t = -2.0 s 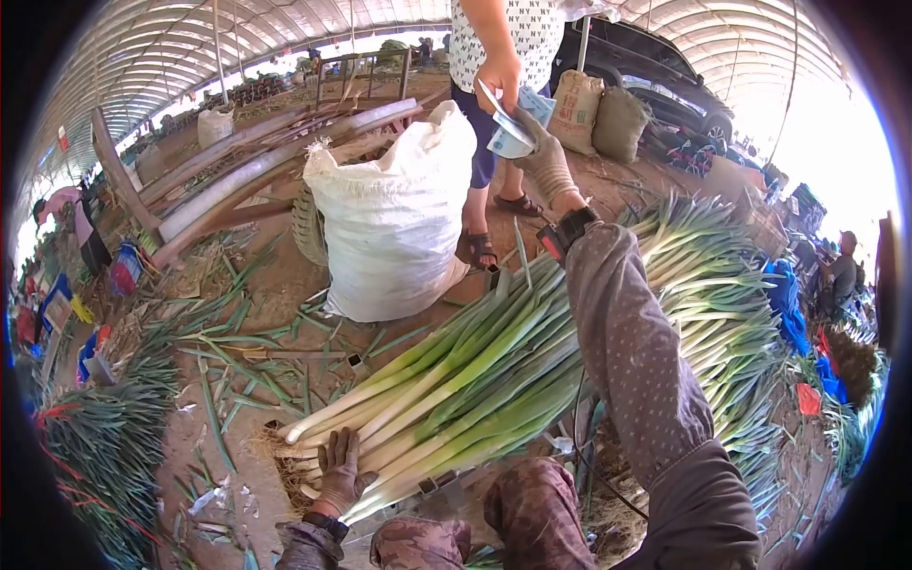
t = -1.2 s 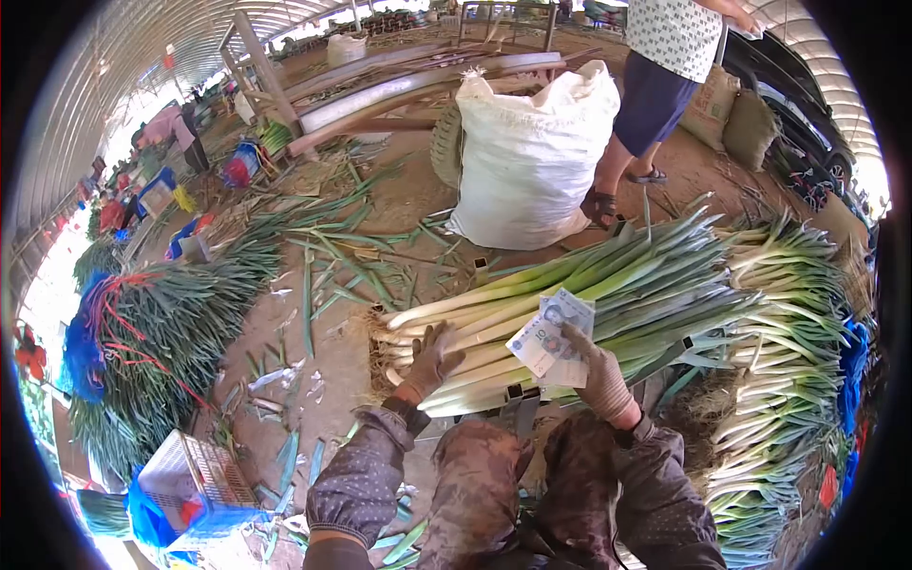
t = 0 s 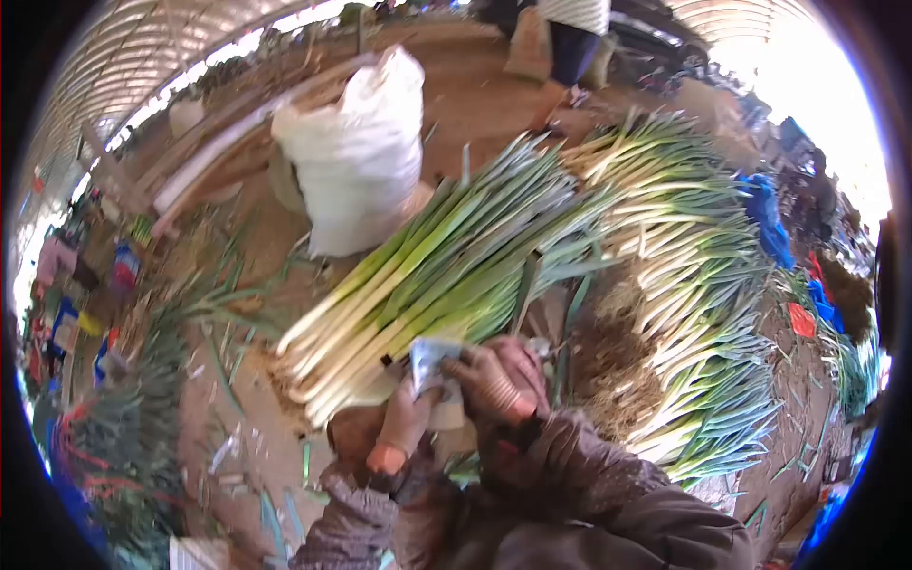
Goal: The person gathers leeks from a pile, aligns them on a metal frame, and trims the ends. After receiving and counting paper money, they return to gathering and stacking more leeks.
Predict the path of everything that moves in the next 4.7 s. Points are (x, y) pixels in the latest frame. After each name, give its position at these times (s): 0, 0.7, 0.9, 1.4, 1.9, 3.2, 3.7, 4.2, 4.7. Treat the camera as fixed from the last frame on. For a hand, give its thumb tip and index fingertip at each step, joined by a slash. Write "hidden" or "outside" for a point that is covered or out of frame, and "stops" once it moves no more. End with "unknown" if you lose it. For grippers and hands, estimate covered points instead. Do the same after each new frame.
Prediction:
paper banknotes: (437, 369) (425, 396) (428, 396) (423, 398) (387, 389) (372, 390) (367, 410) stops
left hand: (440, 387)/(439, 369) (412, 392)/(409, 382) (409, 385)/(410, 372) (399, 399)/(406, 396) (363, 405)/(356, 385) (364, 409)/(357, 398) (374, 431)/(368, 405) (360, 411)/(353, 403) (354, 413)/(348, 399)
right hand: (443, 366)/(436, 356) (426, 386)/(420, 382) (425, 378)/(416, 377) (427, 374)/(414, 370) (403, 380)/(393, 361) (386, 398)/(366, 378) (382, 394)/(368, 384) (373, 397)/(364, 387) (370, 390)/(368, 379)

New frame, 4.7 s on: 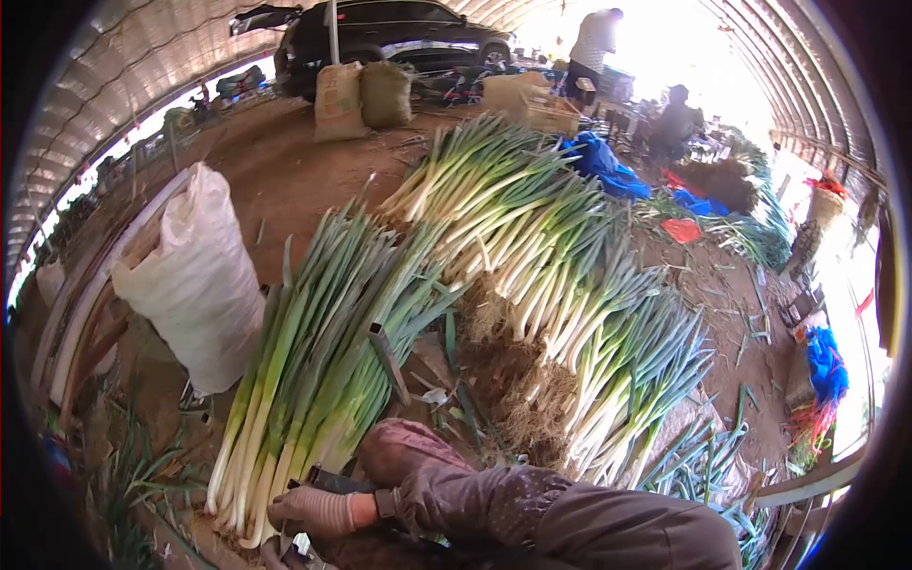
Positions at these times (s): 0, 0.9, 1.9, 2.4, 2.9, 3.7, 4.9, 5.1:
left hand: (290, 546)/(278, 535) (282, 545)/(280, 534) outside outside outside outside (251, 470)/(235, 467) (257, 473)/(239, 470)
right hand: (291, 520)/(284, 510) (290, 553)/(280, 548) (317, 506)/(313, 496) (344, 488)/(339, 484) (332, 499)/(329, 498) (334, 498)/(332, 498) (281, 396)/(259, 378) (281, 393)/(261, 379)

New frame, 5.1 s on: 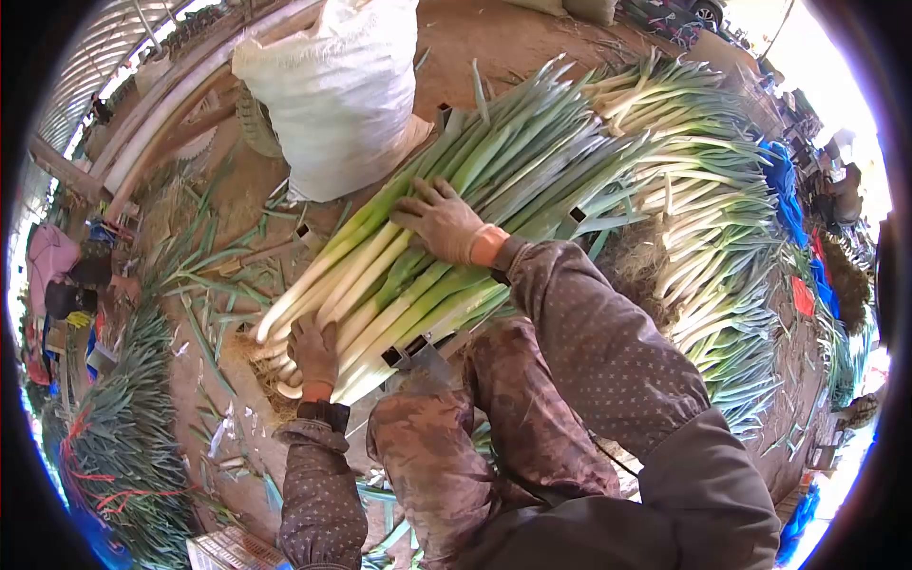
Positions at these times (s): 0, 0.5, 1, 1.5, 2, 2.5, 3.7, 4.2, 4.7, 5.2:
small bunch of leeks: hidden hidden hidden hidden hidden hidden hidden (679, 427) (701, 413) (706, 417)
right hand: (413, 244)/(394, 219) (513, 188)/(512, 179) (379, 303)/(373, 292) (537, 320)/(541, 314) (404, 226)/(383, 189) (508, 154)/(517, 136) (462, 186)/(491, 141) (662, 450)/(660, 454) (665, 404)/(672, 424) (680, 424)/(675, 428)

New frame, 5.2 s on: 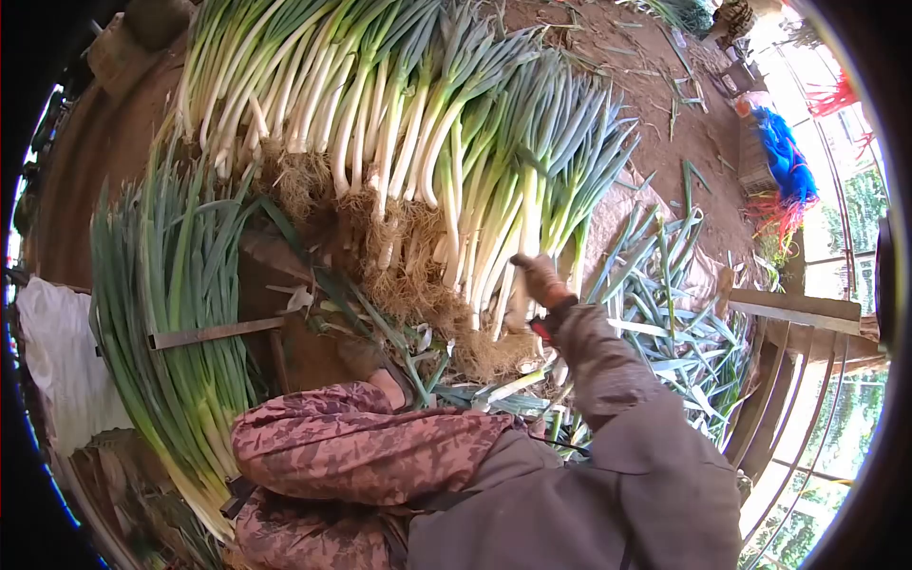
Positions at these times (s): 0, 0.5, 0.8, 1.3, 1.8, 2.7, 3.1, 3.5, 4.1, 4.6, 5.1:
small bunch of leeks: (530, 221) (536, 258) (526, 265) (518, 272) (517, 267) (210, 531) (180, 481) (193, 495) (207, 512) (206, 518) (211, 526)
left hand: (213, 515)/(197, 513) (464, 434)/(428, 380) (503, 346)/(500, 344) (510, 334)/(490, 312) (503, 371)/(480, 341) outside (269, 552)/(246, 536) (273, 552)/(249, 533) (285, 548)/(262, 555) (278, 548)/(256, 554) (282, 552)/(260, 562)
right hand: (511, 256)/(516, 258) (505, 303)/(510, 312) (524, 287)/(505, 298) (513, 288)/(507, 286) (504, 296)/(491, 293) (128, 339)/(132, 307) (166, 440)/(171, 439) (193, 495)/(175, 493) (202, 488)/(185, 483) (205, 497)/(179, 495) (219, 506)/(208, 519)

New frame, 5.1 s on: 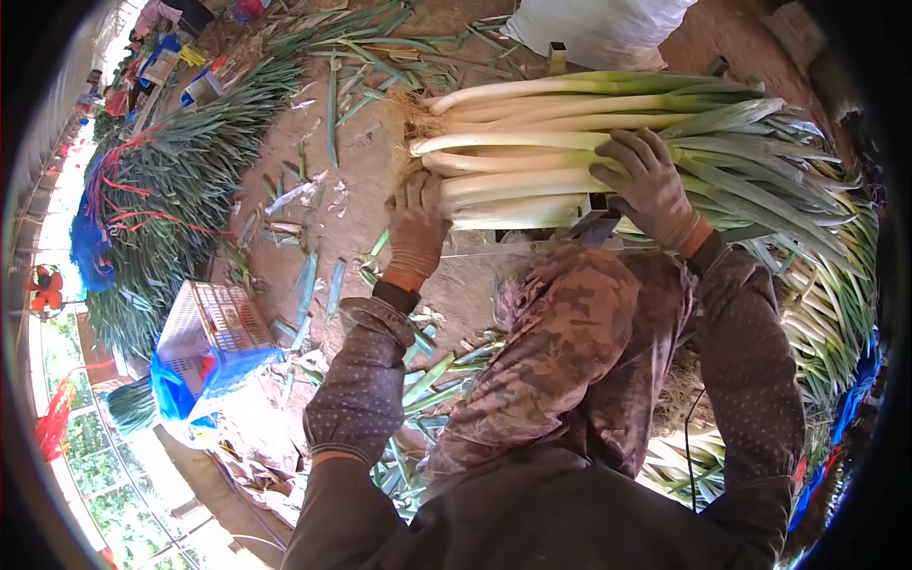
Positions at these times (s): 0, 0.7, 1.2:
left hand: (449, 216)/(438, 176) (487, 219)/(489, 201) (483, 213)/(486, 197)
right hand: (612, 198)/(599, 165) (633, 198)/(633, 190) (625, 193)/(624, 188)

